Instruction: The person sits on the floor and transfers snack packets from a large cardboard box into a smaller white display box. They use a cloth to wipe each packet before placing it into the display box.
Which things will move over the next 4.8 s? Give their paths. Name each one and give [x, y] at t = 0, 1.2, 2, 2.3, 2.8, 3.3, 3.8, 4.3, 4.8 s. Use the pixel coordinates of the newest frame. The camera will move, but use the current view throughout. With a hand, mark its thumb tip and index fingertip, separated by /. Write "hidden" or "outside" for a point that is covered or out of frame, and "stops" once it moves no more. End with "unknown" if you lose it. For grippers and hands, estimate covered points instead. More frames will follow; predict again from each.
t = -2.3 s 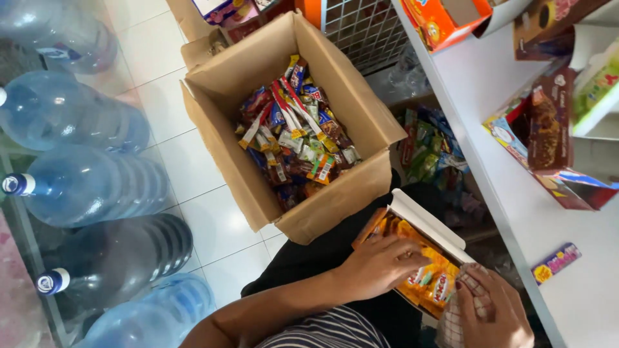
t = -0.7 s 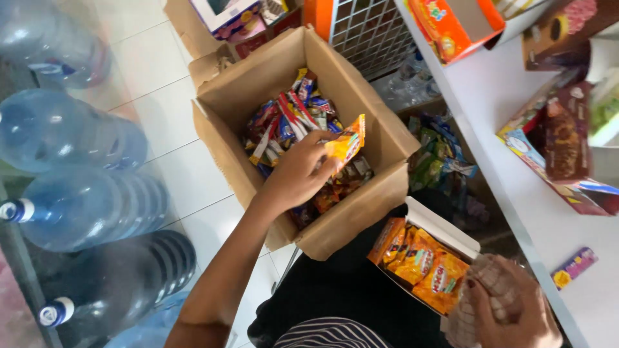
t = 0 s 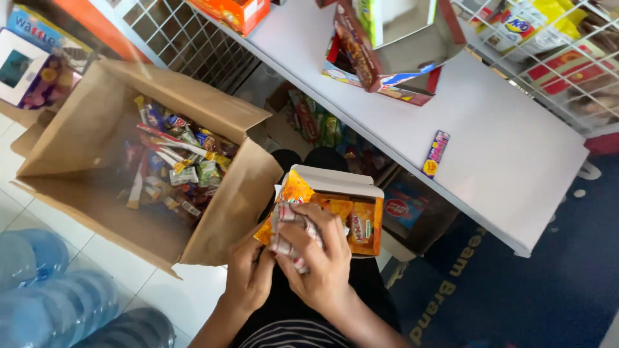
checkered cloth: [293, 235] [366, 264] [395, 246] [383, 243] [399, 225] [411, 242] [380, 220] [364, 229] [352, 243]
orange snack packet: [283, 205] [343, 213] [353, 237] [340, 227] [331, 223] [371, 216] [335, 235] [330, 232] [329, 222]
left hand: [271, 243]/[280, 226] [334, 247]/[337, 242] [342, 271]/[326, 271] [331, 254]/[340, 226] [306, 241]/[318, 245] [324, 226]/[323, 199] [336, 262]/[347, 200] [315, 262]/[340, 194] [316, 266]/[333, 190]
right hand: [283, 240]/[289, 219] [358, 262]/[363, 245] [383, 243]/[390, 220] [365, 242]/[374, 221] [395, 218]/[404, 198] [395, 236]/[416, 225] [369, 220]/[380, 199] [355, 233]/[362, 208] [338, 249]/[346, 227]

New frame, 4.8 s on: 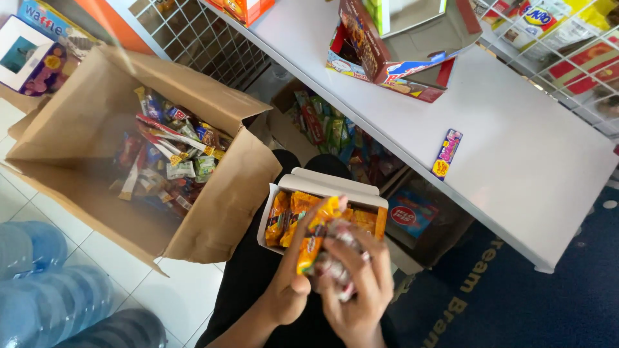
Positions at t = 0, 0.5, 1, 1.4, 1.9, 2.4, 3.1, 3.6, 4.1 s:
checkered cloth: [339, 258] [362, 243] [331, 253] [341, 248] [346, 251] [365, 292] [334, 258] [392, 264] [410, 259]
orange snack packet: [317, 235] [318, 249] [296, 229] [309, 240] [315, 237] [304, 228] [325, 218] [284, 211] [302, 217]
left hand: [293, 285]/[323, 201] [284, 282]/[330, 211] [272, 268]/[305, 189] [268, 289]/[317, 200] [310, 275]/[325, 200] [316, 243]/[273, 174] [294, 257]/[328, 198] [275, 214]/[274, 190] [304, 221]/[284, 186]
right hand: [324, 265]/[333, 241] [358, 243]/[389, 234] [326, 258]/[334, 228] [337, 252]/[338, 227] [346, 253]/[348, 225] [367, 310]/[367, 283] [314, 269]/[318, 244] [401, 263]/[412, 230] [415, 248]/[433, 227]

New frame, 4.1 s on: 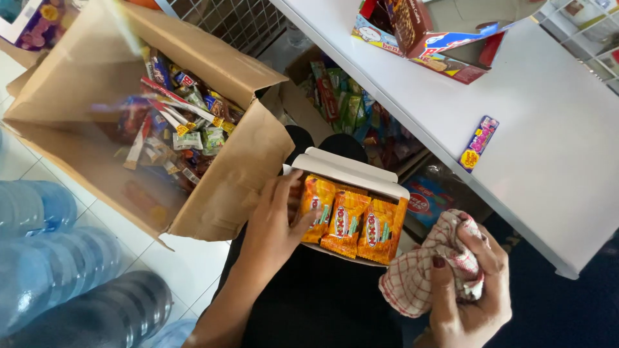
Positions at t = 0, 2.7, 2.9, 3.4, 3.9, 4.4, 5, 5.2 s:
checkered cloth: [433, 266] [439, 226] [421, 235] [392, 251] [488, 290] outside outside [450, 209]
orange and white display box: [346, 211] [380, 193] [340, 190] [343, 189] [436, 202] outside [579, 135] [579, 135]
left hand: [318, 211]/[299, 172] [264, 228]/[244, 176] [265, 229]/[251, 173] [289, 202]/[271, 160] [377, 222]/[376, 154] [609, 155]/outside [360, 185]/[369, 162] [202, 195]/[198, 173]
right hand: [440, 254]/[463, 234] [416, 230]/[413, 218] [408, 228]/[412, 216] [388, 227]/[394, 215] [494, 256]/[509, 236] outside outside [426, 209]/[440, 181]

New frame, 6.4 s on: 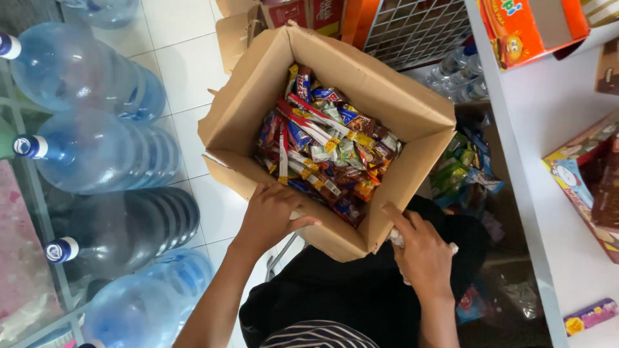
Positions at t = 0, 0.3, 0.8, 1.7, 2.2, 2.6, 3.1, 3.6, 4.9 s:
checkered cloth: [406, 249] [402, 251] [404, 248] [403, 247] [404, 249] [408, 259] [469, 264] [486, 268] outside
large cardboard box: [327, 140] [331, 133] [334, 126] [331, 128] [330, 134] [329, 134] [326, 142] stops
yellow snack packet: hidden hidden hidden hidden hidden [339, 122] [442, 260] [446, 271] [548, 326]
left hand: [317, 224]/[297, 208] [356, 180]/[364, 170] [350, 178]/[356, 168] [378, 164]/[377, 161] [353, 141]/[351, 141] [331, 133]/[323, 135] [426, 277]/[413, 276] [415, 280]/[401, 284] [540, 342]/[543, 313]
right hand: [395, 242]/[386, 207] [396, 256]/[386, 206] [397, 247]/[392, 204] [394, 242]/[394, 205] [395, 247]/[393, 206] [401, 256]/[403, 208] [461, 253]/[484, 238] [493, 261]/[511, 241] outside

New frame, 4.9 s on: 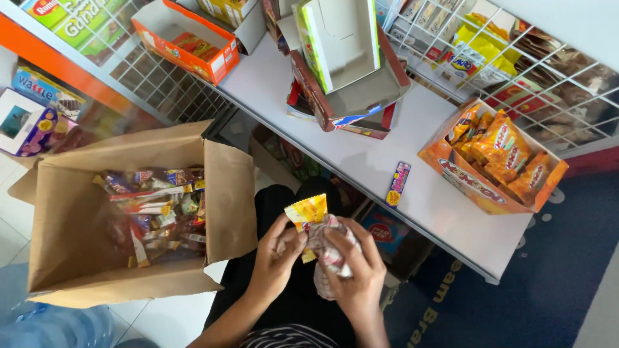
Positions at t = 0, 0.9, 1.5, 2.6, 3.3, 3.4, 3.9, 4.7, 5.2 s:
checkered cloth: [332, 253] [423, 283] [429, 285] [187, 271] [184, 265] [185, 263] [187, 258] [236, 232] [294, 228]
large cardboard box: [143, 215] [143, 215] [143, 215] [136, 207] [119, 203] [118, 202] [115, 201] [135, 208] [135, 208]
yellow snack packet: [308, 220] [477, 114] [476, 109] hidden hidden hidden hidden hidden [455, 121]
orange snack packet: hidden hidden hidden hidden hidden hidden hidden [238, 220] [284, 214]
left hand: [302, 236]/[306, 214] [463, 134]/[475, 103] [470, 132]/[476, 106] [71, 246]/[63, 236] [168, 250]/[170, 226] [171, 249]/[171, 232] [160, 232]/[159, 230] [232, 250]/[225, 261] [277, 244]/[268, 256]
right hand: [320, 254]/[329, 229] [417, 272]/[432, 250] [424, 272]/[439, 252] [192, 279]/[171, 253] [195, 279]/[171, 255] [195, 279]/[171, 255] [197, 270]/[173, 248] [241, 229]/[224, 210] [292, 226]/[293, 203]

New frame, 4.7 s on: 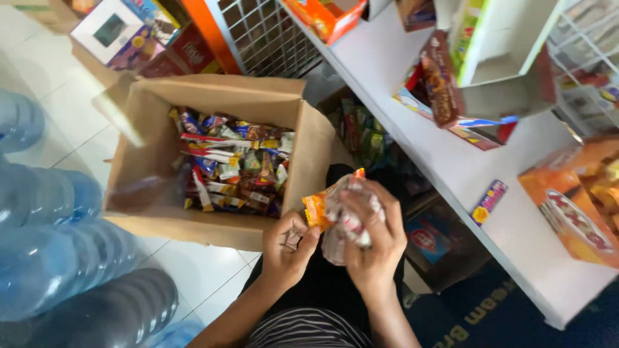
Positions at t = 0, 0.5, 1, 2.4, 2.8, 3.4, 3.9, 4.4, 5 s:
checkered cloth: [348, 217] [409, 231] [421, 234] [424, 255] [421, 271] [425, 251] [405, 258] [405, 274] [425, 271]
orange snack packet: [329, 201] [377, 209] [396, 217] [393, 230] [405, 233] [390, 231] [387, 217] [395, 217] [404, 256]
left hand: [316, 230]/[306, 239] [362, 238]/[350, 247] [367, 238]/[353, 246] [382, 242]/[394, 215] [376, 248]/[408, 217] [385, 244]/[391, 211] [364, 216]/[370, 206] [370, 222]/[381, 209] [399, 269]/[409, 243]
right hand: [349, 216]/[347, 192] [405, 228]/[418, 205] [438, 222]/[440, 205] [417, 246]/[442, 223] [415, 267]/[421, 241] [426, 250]/[438, 220] [394, 260]/[404, 243] [394, 271]/[402, 253] [428, 265]/[444, 245]

